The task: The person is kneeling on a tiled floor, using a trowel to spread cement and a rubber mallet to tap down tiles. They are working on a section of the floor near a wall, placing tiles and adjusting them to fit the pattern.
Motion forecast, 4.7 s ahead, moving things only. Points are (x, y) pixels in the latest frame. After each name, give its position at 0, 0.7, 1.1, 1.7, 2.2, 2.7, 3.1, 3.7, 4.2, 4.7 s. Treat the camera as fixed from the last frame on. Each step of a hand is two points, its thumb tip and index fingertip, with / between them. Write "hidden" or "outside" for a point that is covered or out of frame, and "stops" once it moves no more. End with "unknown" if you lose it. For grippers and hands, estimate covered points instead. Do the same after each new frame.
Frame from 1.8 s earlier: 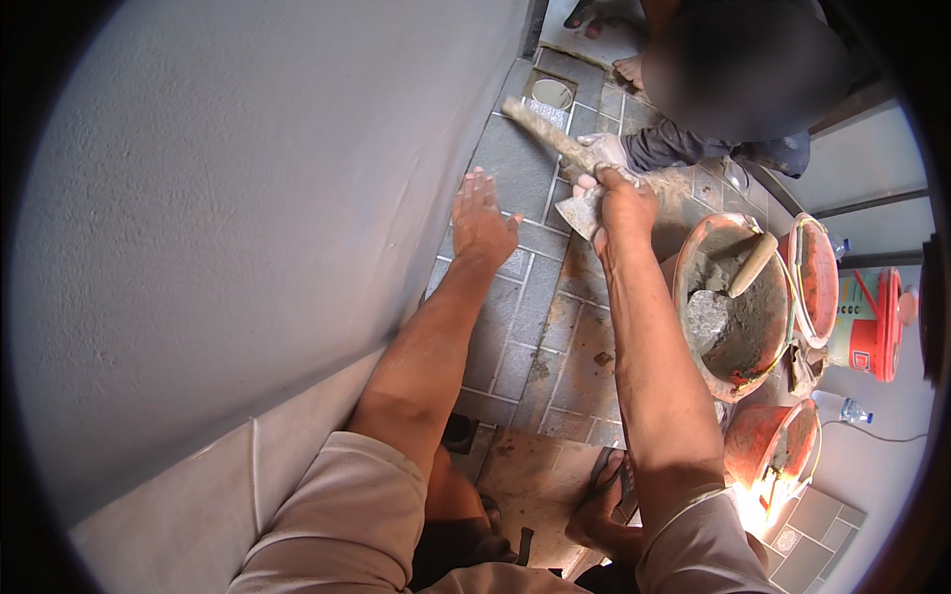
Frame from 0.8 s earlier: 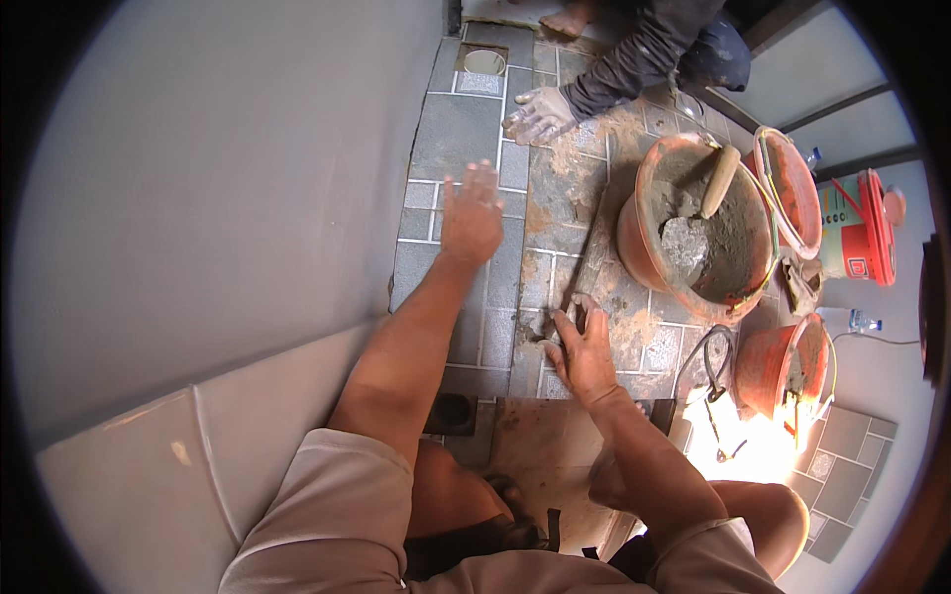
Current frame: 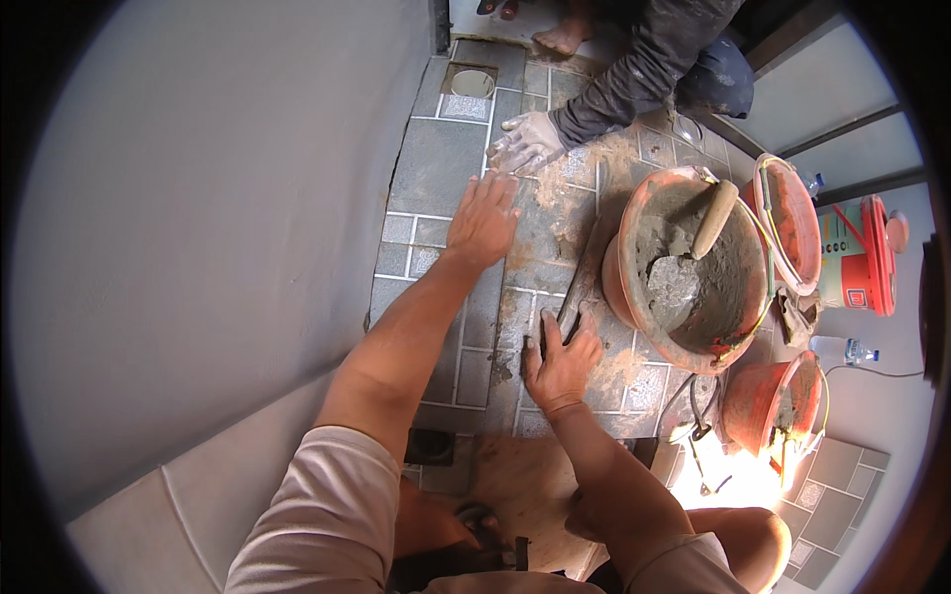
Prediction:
left hand: (516, 211)/(512, 177) (511, 155)/(516, 129) (510, 300)/(512, 256) (506, 328)/(498, 282) (520, 417)/(497, 390) (441, 401)/(448, 404) (431, 394)/(446, 395) (440, 385)/(445, 385) (442, 386)/(448, 394) (443, 391)/(447, 399)
right hand: (532, 344)/(549, 313) (530, 350)/(546, 317) (531, 343)/(546, 311) (533, 342)/(545, 310) (535, 337)/(547, 305) (541, 328)/(552, 298) (538, 331)/(552, 304) (528, 471)/(529, 424) (537, 401)/(553, 365) (558, 370)/(565, 334)

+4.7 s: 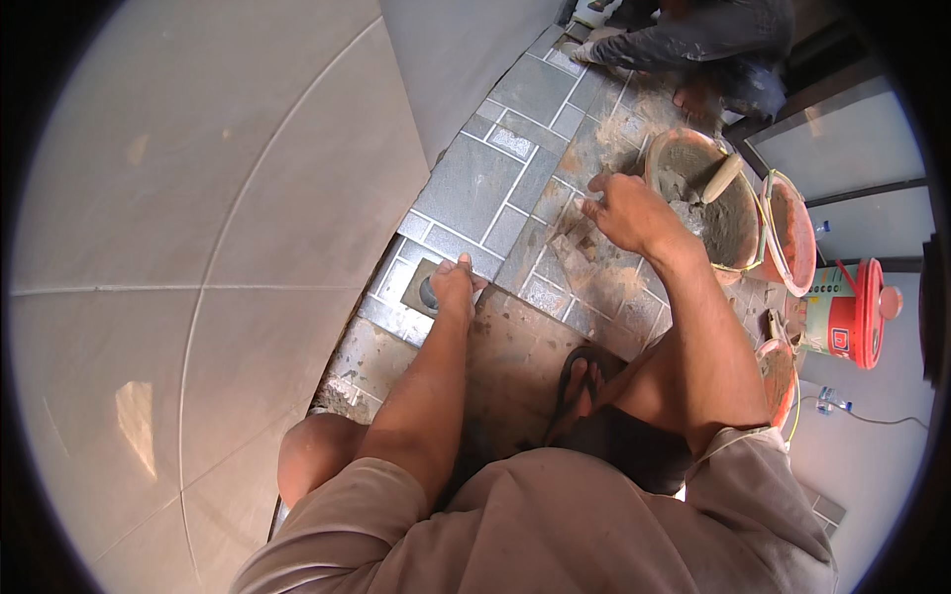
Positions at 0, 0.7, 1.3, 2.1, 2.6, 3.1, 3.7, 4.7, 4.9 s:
gray brick-pattern tile: (483, 193) (483, 193) (480, 190) (533, 216) (451, 312) (365, 378) (348, 382) (352, 371) (354, 376)
trowel with thick wooden handle: (704, 200) (704, 200) (704, 200) (704, 200) (704, 200) (704, 200) (704, 200) (730, 214) (712, 209)
left hand: (466, 254)/(466, 264) (465, 254)/(462, 265) (473, 250)/(470, 260) (491, 260)/(504, 271) (409, 276)/(402, 295) (381, 333)/(364, 352) (335, 362)/(327, 360) (310, 347)/(306, 347) (311, 360)/(307, 358)
right hand: (589, 203)/(598, 192) (572, 205)/(582, 201) (524, 223)/(541, 226) (575, 239)/(580, 237) (472, 328)/(486, 326) (358, 403)/(370, 382) (557, 270)/(571, 273) (744, 231)/(746, 228) (725, 220)/(725, 220)

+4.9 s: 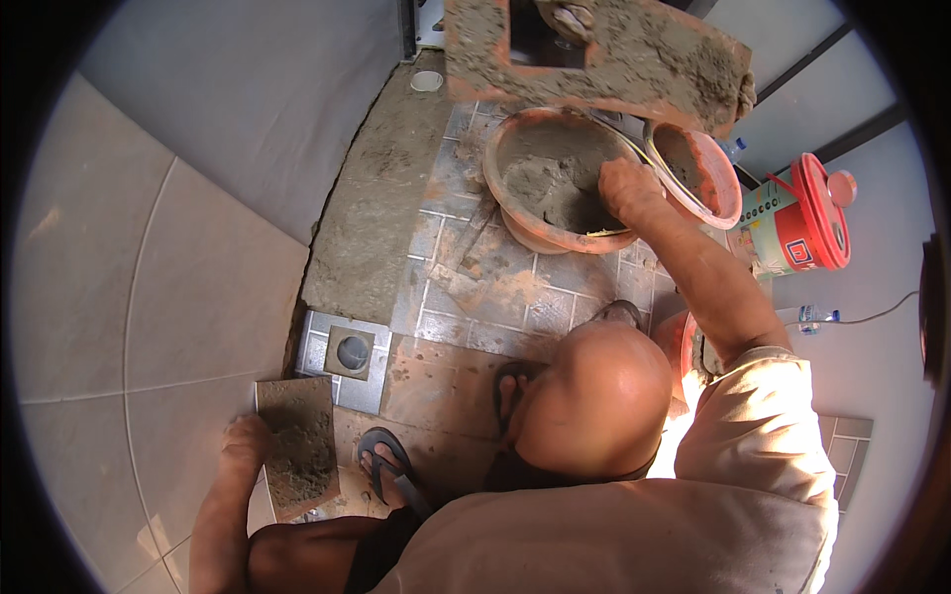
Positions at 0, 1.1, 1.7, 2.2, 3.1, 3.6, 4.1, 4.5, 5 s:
gray brick-pattern tile: (300, 445) (264, 416) stops
trowel with thick wooden handle: (591, 178) (587, 186) (603, 207) stops
pointed mortar-covered trowel: hidden hidden (709, 368) (737, 409) (758, 383) (619, 367) (636, 350) (778, 345) (898, 272)
corded angle grinder: hidden hidden hidden (652, 425) (652, 425) (652, 425) (622, 409) (689, 368) (779, 200)
left hand: (262, 439)/(260, 439) (247, 261)/(252, 247) (215, 228)/(226, 261) (250, 235)/(258, 201) unknown
right hand: (611, 184)/(614, 184) (598, 191)/(604, 187) (719, 188)/(722, 199) (737, 395)/(744, 389) (767, 385)/(767, 397) (623, 409)/(638, 391) (616, 398)/(633, 386) (678, 349)/(712, 341) (797, 189)/(806, 214)

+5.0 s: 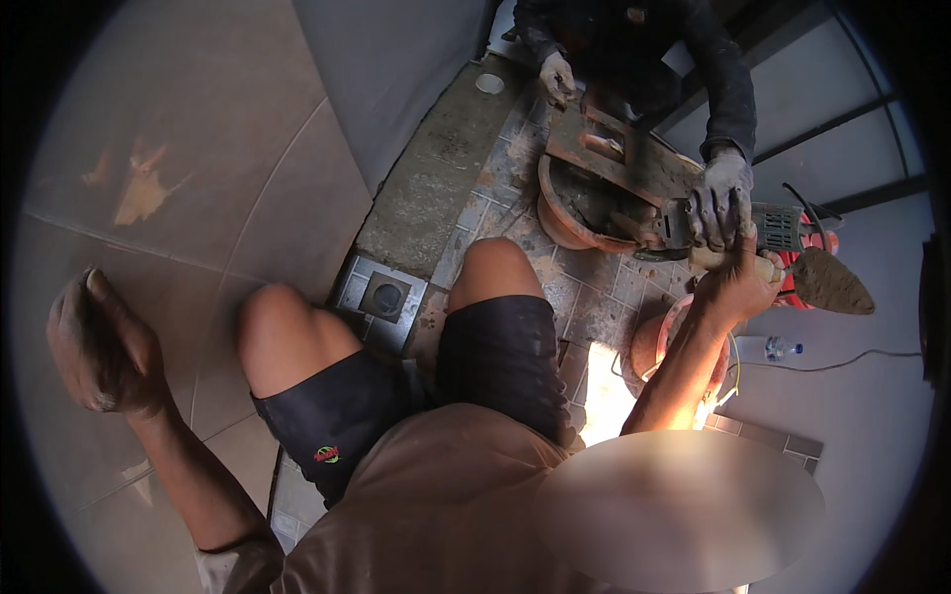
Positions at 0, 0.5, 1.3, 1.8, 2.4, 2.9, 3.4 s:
pointed mortar-covered trowel: (802, 276) (785, 186) (601, 196) (596, 217) (598, 213) (598, 216) (608, 208)
corded angle grinder: (728, 227) (685, 41) stops
left hand: (88, 271)/(83, 273) (79, 284)/(71, 290) stops
right hand: (750, 225)/(755, 243) (757, 174)/(750, 187) (607, 215)/(607, 215) (609, 223)/(615, 219) (613, 217)/(616, 218) (611, 225)/(616, 228) (634, 223)/(637, 234)

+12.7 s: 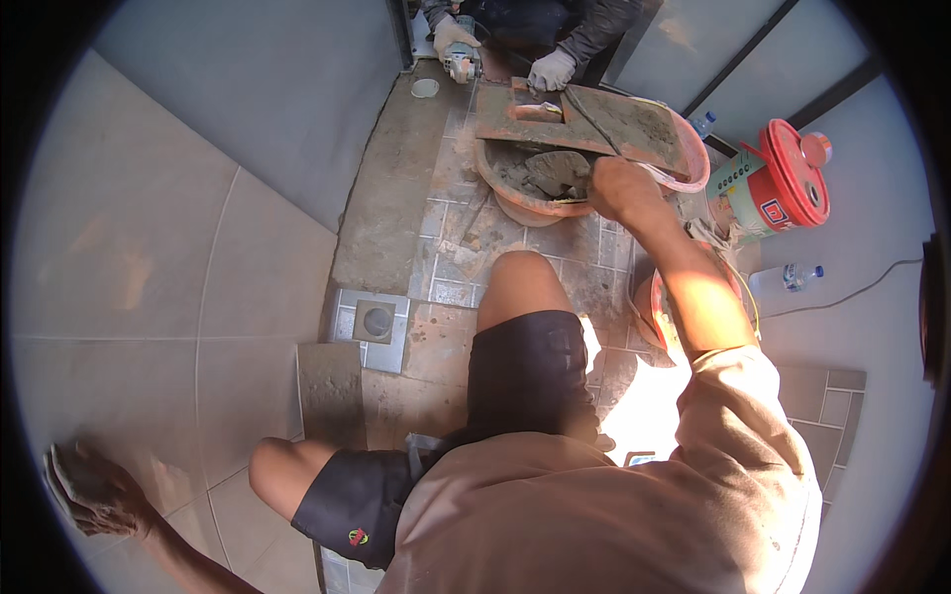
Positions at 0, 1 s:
right hand: (601, 187)/(604, 183) (584, 197)/(583, 190)

